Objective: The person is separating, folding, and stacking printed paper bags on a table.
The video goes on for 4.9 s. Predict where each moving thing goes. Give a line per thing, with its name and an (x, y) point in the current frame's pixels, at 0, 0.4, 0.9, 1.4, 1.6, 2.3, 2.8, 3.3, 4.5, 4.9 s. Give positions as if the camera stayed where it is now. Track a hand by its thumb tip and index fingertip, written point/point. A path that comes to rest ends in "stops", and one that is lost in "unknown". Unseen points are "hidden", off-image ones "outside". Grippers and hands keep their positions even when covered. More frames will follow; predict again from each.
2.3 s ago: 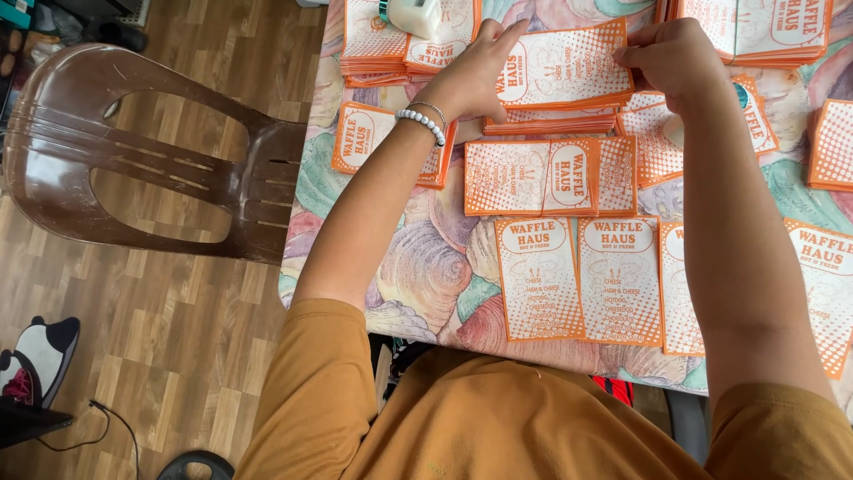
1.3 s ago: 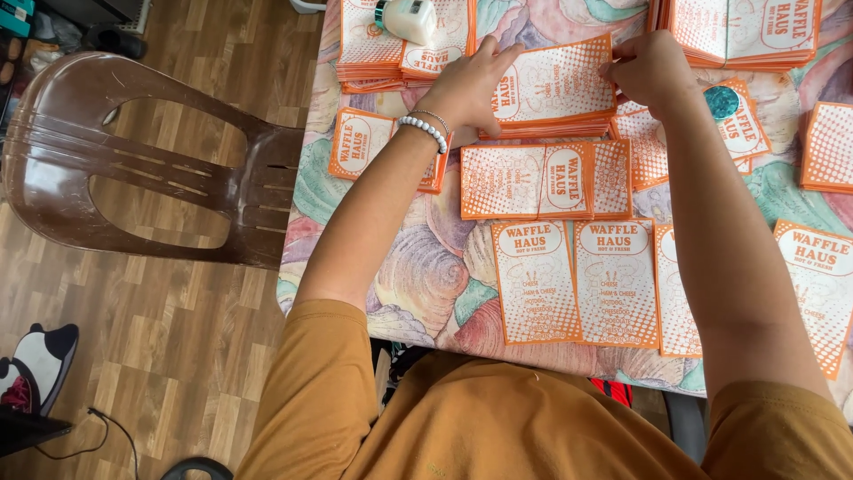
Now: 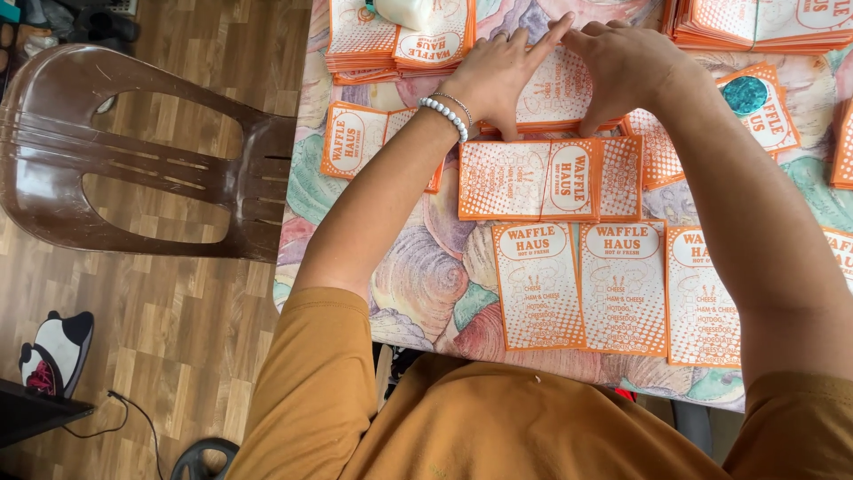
rubber-banded bundle of Waffle Haus bags: (529, 179) (529, 179) (529, 179) (529, 179) (529, 179) (524, 171) (531, 168) (528, 149) (534, 162) (547, 172)
loose stack of Waffle Haus bags: (618, 177) (618, 177) (618, 177) (618, 177) (618, 177) (615, 184) (597, 180) (581, 142) (737, 224) (764, 252)
left hand: (509, 145)/(568, 16) (507, 143)/(562, 14) (509, 143)/(568, 13) (515, 142)/(568, 7) (540, 169)/(582, 54) (573, 217)/(614, 190) (558, 174)/(590, 130) (531, 142)/(538, 93) (581, 123)/(643, 86) (602, 137)/(656, 108)
right hand: (586, 136)/(559, 35) (586, 138)/(562, 15) (599, 57)/outside (611, 48)/(658, 3) (629, 138)/(644, 146) (615, 227)/(618, 201) (624, 222)/(623, 206) (619, 144)/(623, 130) (837, 248)/outside outside

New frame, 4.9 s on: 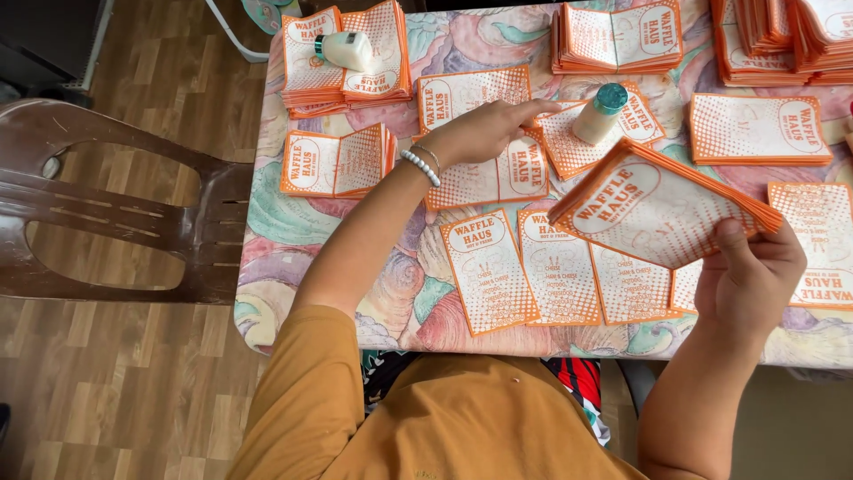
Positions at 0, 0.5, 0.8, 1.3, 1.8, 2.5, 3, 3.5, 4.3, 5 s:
loose stack of Waffle Haus bags: (660, 208) (644, 228) (471, 243) (363, 275) (377, 241) (325, 283) (316, 301) (323, 313) (298, 354) (284, 335)
orange and white paper bag: hidden hidden hidden hidden hidden (285, 268) (260, 292) (260, 292) hidden hidden
orange and white paper bag: hidden hidden hidden hidden hidden hidden hidden (276, 289) (310, 283) (229, 311)
left hand: (523, 136)/(559, 109) (497, 138)/(536, 128) (340, 231)/(415, 190) (278, 288)/(313, 282) (240, 320)/(239, 283) (311, 298)/(306, 289) (307, 320)/(301, 314) (314, 328)/(307, 317) (288, 352)/(292, 346) (293, 342)/(282, 330)
right hand: (723, 220)/(733, 218) (708, 241)/(721, 232) (523, 242)/(532, 237) (393, 278)/(397, 250) (396, 269)/(406, 237) (371, 288)/(376, 273) (366, 265)/(381, 236) (374, 289)/(381, 280) (392, 257)/(400, 256) (343, 336)/(332, 327)

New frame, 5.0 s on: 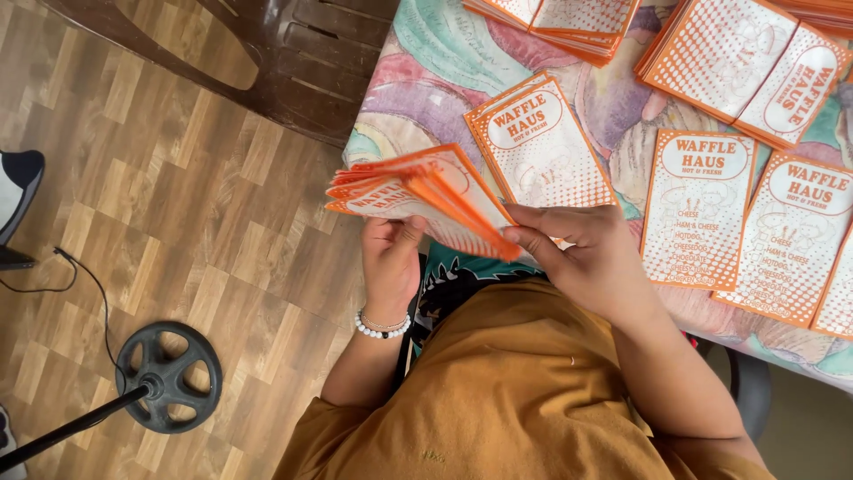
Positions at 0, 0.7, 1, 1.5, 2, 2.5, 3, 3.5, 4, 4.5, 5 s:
loose stack of Waffle Haus bags: (420, 200) (438, 259) (459, 272) (493, 252) (505, 328) (487, 359) (405, 331) (422, 248) (557, 340) (585, 315) (532, 261)
orange and white paper bag: hidden (472, 225) (518, 186) (541, 216) (535, 246) (578, 225) (557, 216) (558, 243) (571, 157) stops
left hand: (423, 212)/(410, 193) (444, 227)/(435, 206) (436, 249)/(445, 243) (477, 231)/(474, 226) (480, 282)/(473, 258) (444, 321)/(458, 317) (341, 308)/(402, 274) (421, 202)/(456, 173) (544, 314)/(539, 299) (572, 397)/(579, 302) (518, 277)/(525, 274)
right hand: (515, 232)/(506, 216) (517, 257)/(534, 246) (551, 218)/(568, 226) (532, 235)/(549, 215) (523, 269)/(562, 179) (539, 229)/(557, 202) (551, 265)/(560, 195) (565, 270)/(576, 247) (556, 384)/(562, 359) (552, 350)/(545, 345) (622, 314)/(624, 322)

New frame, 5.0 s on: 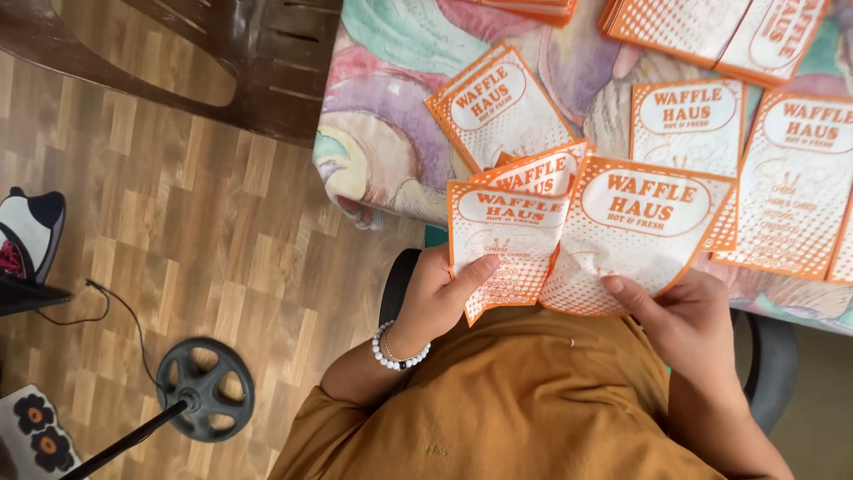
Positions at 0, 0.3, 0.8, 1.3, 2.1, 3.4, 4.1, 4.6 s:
loose stack of Waffle Haus bags: (507, 240) (507, 223) (494, 208) (465, 199) (289, 187) (355, 219) (426, 218) (464, 347)
orange and white paper bag: (633, 237) (622, 217) (645, 208) (674, 197) (524, 122) (463, 136) hidden hidden
orange and white paper bag: hidden hidden hidden hidden hidden hidden (481, 185) (547, 100)
left hand: (492, 259)/(503, 254) (495, 243)/(506, 229) (486, 236)/(496, 213) (461, 233)/(463, 202) (310, 217)/(298, 203) (356, 221)/(351, 200) (430, 230)/(409, 201) (399, 344)/(440, 334)
right hand: (613, 283)/(616, 292) (614, 256)/(616, 239) (626, 247)/(648, 284) (645, 232)/(651, 237) (534, 136)/(554, 60) (557, 120)/(591, 65) (506, 225)/(517, 215) (593, 138)/(592, 131)

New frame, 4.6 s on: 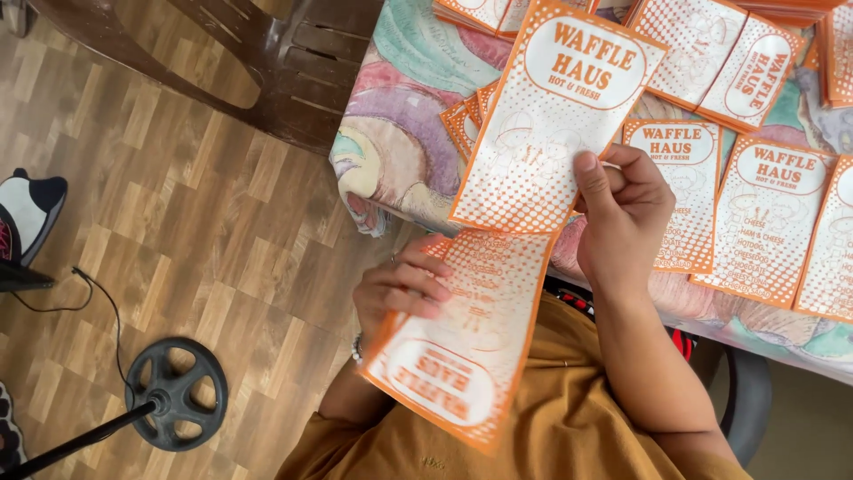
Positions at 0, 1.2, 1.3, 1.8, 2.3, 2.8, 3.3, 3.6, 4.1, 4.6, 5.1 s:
loose stack of Waffle Haus bags: (460, 331) (426, 243) (422, 240) (402, 248) (405, 251) (412, 224) (447, 199) (427, 206) (430, 218) (446, 223) (449, 214)
orange and white paper bag: (553, 117) (514, 140) (514, 140) hidden hidden hidden hidden hidden hidden hidden hidden
orange and white paper bag: hidden (440, 196) (479, 180) (561, 149) (551, 137) (554, 130) (554, 130) hidden hidden hidden hidden
orange and white paper bag: hidden hidden hidden hidden hidden hidden (520, 175) (549, 135) (559, 147) (559, 147) hidden
orange and white paper bag: hidden hidden hidden hidden hidden hidden hidden hidden hidden (523, 132) (556, 144)
left hand: (401, 320)/(438, 319) (424, 245)/(411, 221) (423, 241)/(409, 218) (401, 248)/(393, 228) (402, 252)/(396, 238) (409, 226)/(398, 204) (450, 206)/(433, 182) (426, 212)/(407, 183) (426, 220)/(409, 192) (439, 226)/(426, 198) (454, 217)/(442, 182)
right hand: (590, 156)/(589, 152) (494, 235)/(492, 236) (532, 198)/(531, 207) (582, 164)/(639, 121) (514, 178)/(608, 85) (487, 238)/(486, 187) (541, 199)/(559, 192) (587, 142)/(626, 93) (570, 152)/(604, 106) (582, 160)/(593, 118) (514, 227)/(516, 207)

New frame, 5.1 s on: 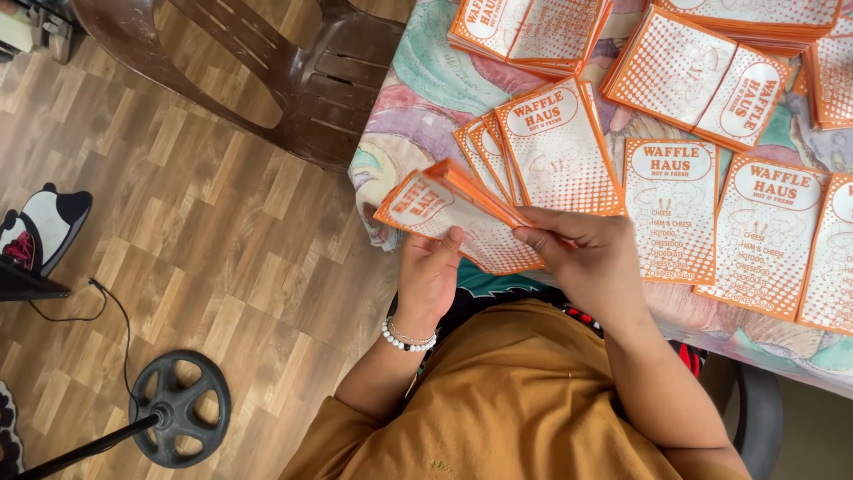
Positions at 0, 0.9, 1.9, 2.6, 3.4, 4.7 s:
loose stack of Waffle Haus bags: (460, 219) (473, 285) (502, 360) (504, 353) (452, 241) (446, 292)
orange and white paper bag: hidden (542, 159) (557, 155) (559, 148) (553, 155) (553, 155)
left hand: (464, 222)/(453, 190) (371, 306)/(444, 266) (471, 351)/(475, 332) (452, 327)/(476, 329) (437, 246)/(427, 223) (414, 245)/(421, 252)
right hand: (521, 230)/(523, 212) (586, 179)/(594, 175) (600, 160)/(632, 133) (599, 150)/(631, 123) (551, 216)/(559, 175) (548, 273)/(562, 290)

